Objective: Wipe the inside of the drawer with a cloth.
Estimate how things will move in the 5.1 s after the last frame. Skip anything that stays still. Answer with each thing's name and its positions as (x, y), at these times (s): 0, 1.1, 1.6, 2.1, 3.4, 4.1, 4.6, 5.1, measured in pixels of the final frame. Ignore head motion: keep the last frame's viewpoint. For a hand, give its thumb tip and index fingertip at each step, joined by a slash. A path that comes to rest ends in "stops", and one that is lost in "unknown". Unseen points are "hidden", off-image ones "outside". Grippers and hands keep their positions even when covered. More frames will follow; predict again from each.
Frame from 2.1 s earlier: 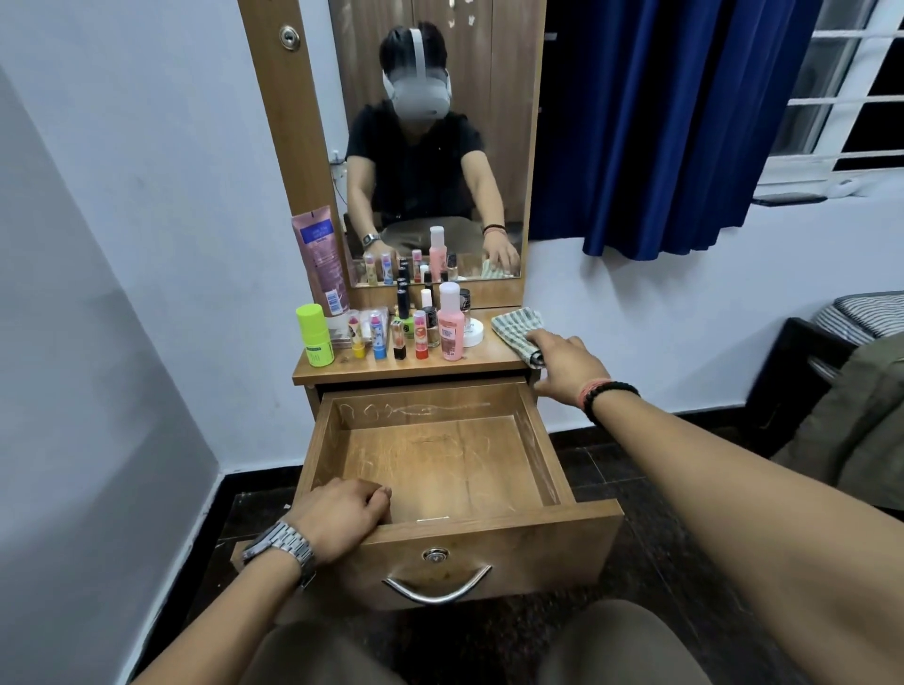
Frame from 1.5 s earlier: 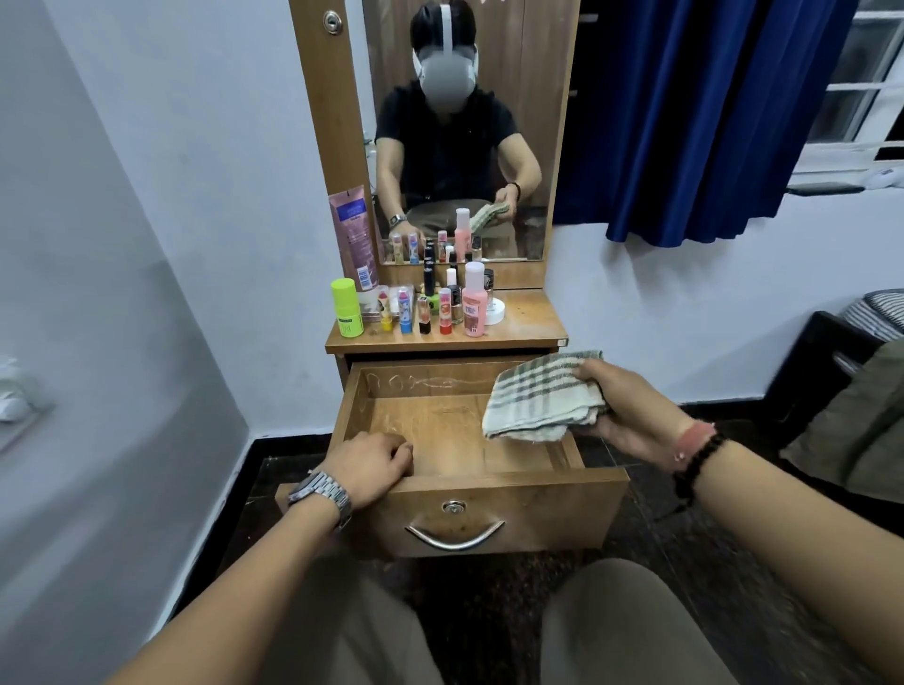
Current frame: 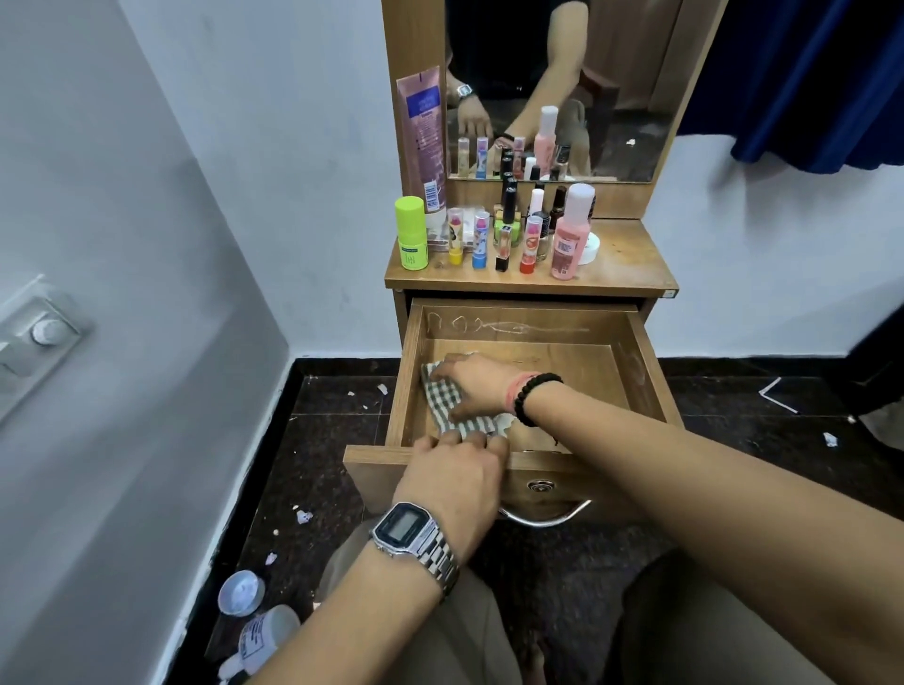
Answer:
green and white checked cloth: (455, 405) (506, 362) (537, 328) (441, 318) (438, 372) (449, 345) (438, 367) (429, 394)
right hand: (454, 412)/(434, 374) (522, 357)/(520, 346) (545, 305)/(576, 328) (469, 330)/(468, 337) (440, 345)/(434, 334) (457, 332)/(468, 326) (437, 344)/(432, 332) (428, 389)/(413, 371)

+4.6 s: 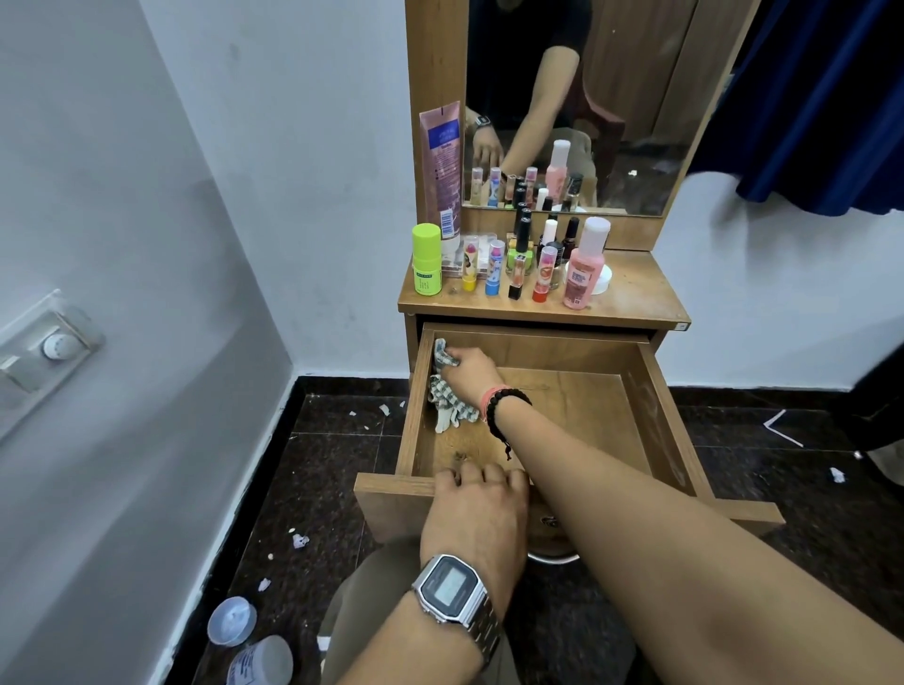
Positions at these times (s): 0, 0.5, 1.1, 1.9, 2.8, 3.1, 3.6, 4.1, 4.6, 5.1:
green and white checked cloth: (448, 393) (439, 420) (430, 445) (438, 369) (460, 386) (445, 394) (446, 382) (448, 434) (459, 402) (449, 399)
left hand: (506, 493)/(508, 469) (508, 492)/(510, 470) (508, 489)/(508, 460) (506, 486)/(510, 451) (506, 490)/(509, 477) (507, 492)/(506, 469) (509, 489)/(508, 465) (510, 488)/(509, 466) (508, 488)/(509, 474) (506, 488)/(507, 466)
right hand: (448, 369)/(442, 357) (438, 416)/(423, 397) (432, 460)/(444, 452) (423, 367)/(439, 341) (466, 388)/(459, 376) (434, 380)/(437, 384) (443, 374)/(445, 368) (446, 436)/(450, 437) (471, 439)/(449, 418) (444, 383)/(454, 381)

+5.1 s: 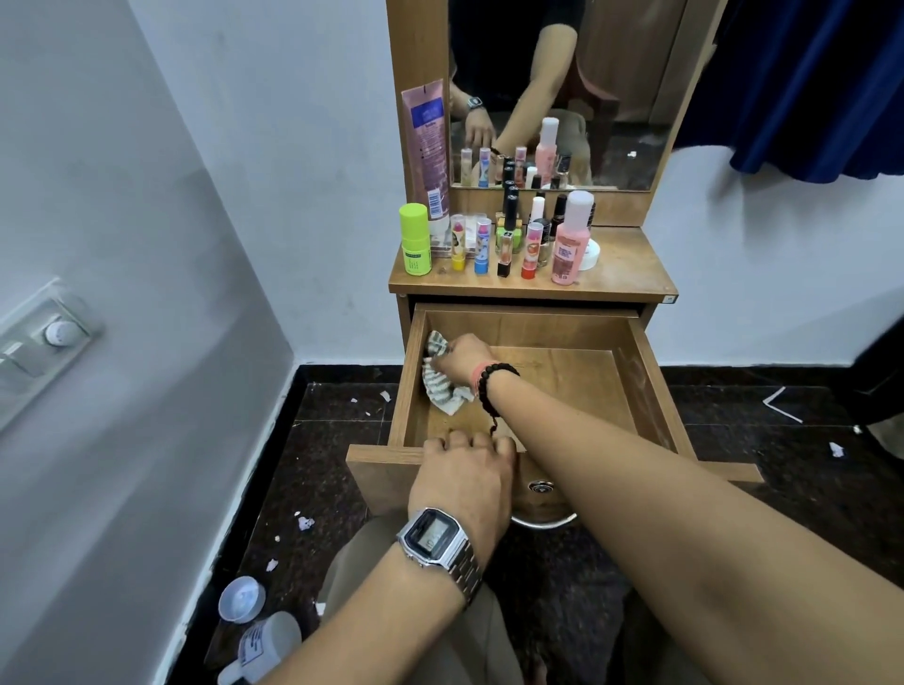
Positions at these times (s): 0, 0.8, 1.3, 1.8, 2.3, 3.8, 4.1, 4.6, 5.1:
green and white checked cloth: (442, 377) (457, 361) (526, 352) (604, 370) (618, 418) (613, 371) (624, 409) (623, 394) (546, 387)
right hand: (436, 361)/(447, 360) (469, 370)/(451, 361) (537, 348)/(539, 343) (604, 358)/(604, 353) (610, 405)/(615, 395) (609, 365)/(614, 351) (611, 401)/(622, 385) (619, 351)/(619, 366) (575, 437)/(539, 389)

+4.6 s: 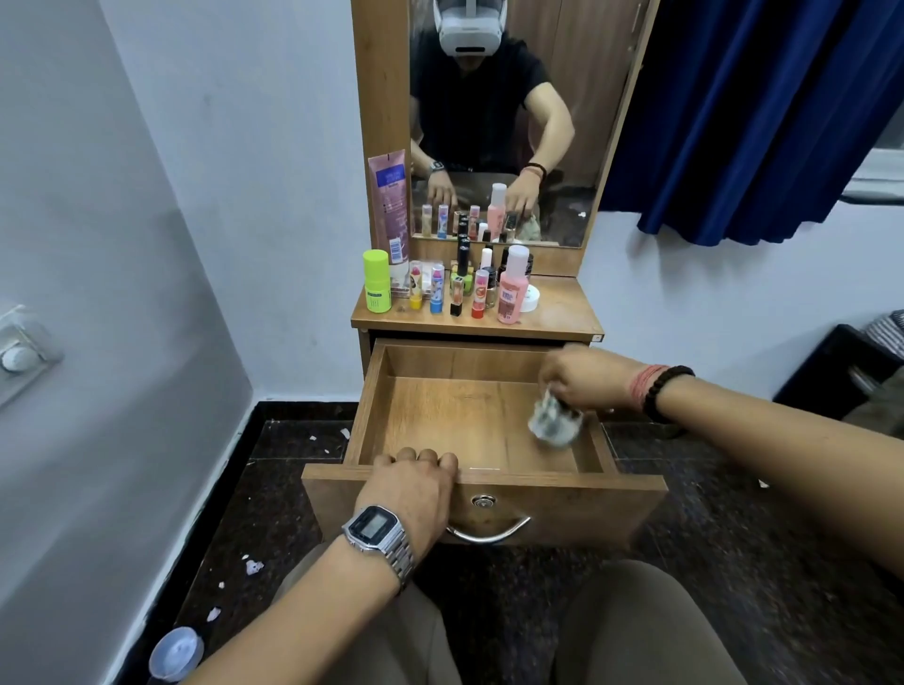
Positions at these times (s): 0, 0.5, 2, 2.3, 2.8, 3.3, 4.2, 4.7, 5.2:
green and white checked cloth: (555, 418) (492, 414) (580, 461) (496, 461) (386, 433) (380, 433) (389, 446) (408, 365) (443, 381)
right hand: (551, 379)/(552, 394) (517, 460)/(487, 417) (563, 450)/(557, 444) (502, 458)/(483, 468) (385, 415)/(381, 428) (379, 435)/(384, 413) (388, 453)/(382, 447) (429, 362)/(416, 357) (451, 386)/(455, 382)

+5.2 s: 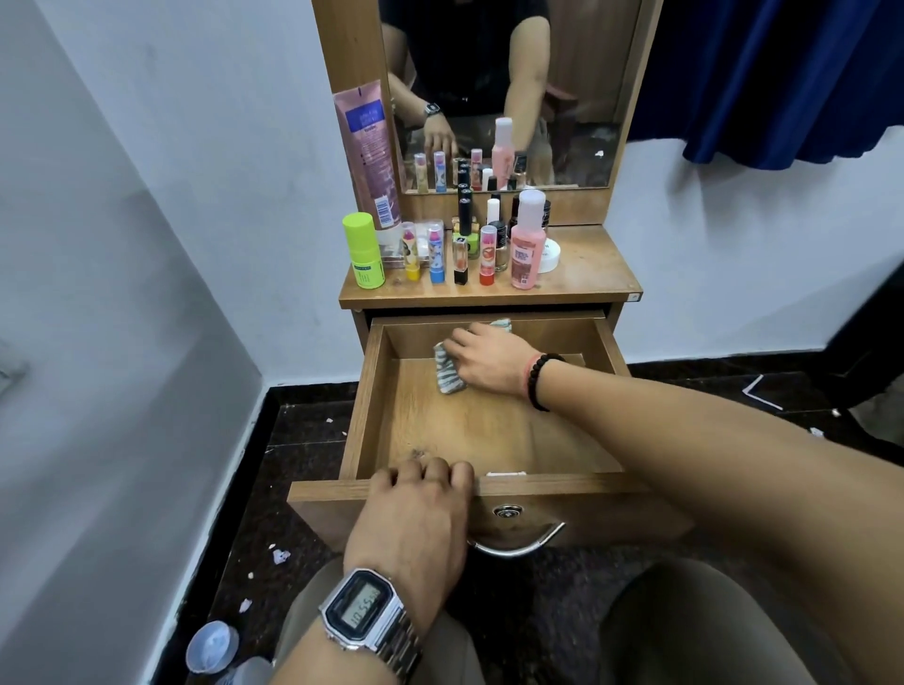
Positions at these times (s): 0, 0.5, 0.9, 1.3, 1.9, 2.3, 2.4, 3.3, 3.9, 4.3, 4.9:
green and white checked cloth: (453, 362) (559, 374) (605, 455) (442, 366) (408, 392) (395, 446) (388, 456) (435, 394) (444, 422) (442, 416) (431, 383)
right hand: (462, 366)/(467, 361) (555, 371)/(559, 367) (598, 451)/(615, 464) (468, 374)/(450, 360) (433, 417)/(416, 383) (443, 451)/(428, 456) (458, 450)/(469, 465) (435, 405)/(433, 375) (425, 386)/(421, 383) (416, 388)/(419, 374) (415, 352)/(436, 352)

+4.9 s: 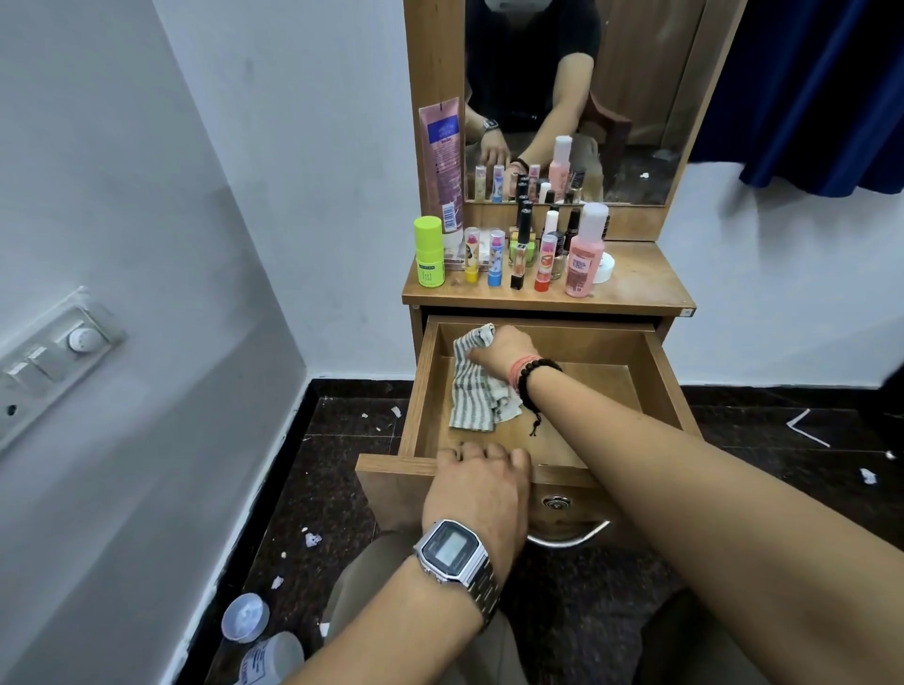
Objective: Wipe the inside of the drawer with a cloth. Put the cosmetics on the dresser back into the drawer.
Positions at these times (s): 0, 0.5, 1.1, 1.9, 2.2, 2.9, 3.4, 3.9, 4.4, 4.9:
green and white checked cloth: (480, 381) (449, 417) (468, 369) (505, 384) (582, 399) (715, 395) (690, 222) (648, 255) (632, 258) (634, 256)
left hand: (510, 469)/(509, 455) (509, 469)/(510, 440) (508, 473)/(506, 452) (506, 463)/(514, 447) (565, 441)/(536, 378) (674, 432)/(676, 405) (648, 462)/(676, 459) (664, 465)/(681, 459) (658, 470)/(672, 461) (656, 472)/(668, 461)
right hand: (468, 350)/(487, 353) (427, 418)/(442, 406) (468, 349)/(465, 345) (506, 380)/(495, 362) (587, 401)/(569, 359) (735, 386)/(715, 352) (711, 223)/(699, 192) (660, 260)/(642, 234) (643, 259)/(632, 240) (639, 257)/(633, 233)

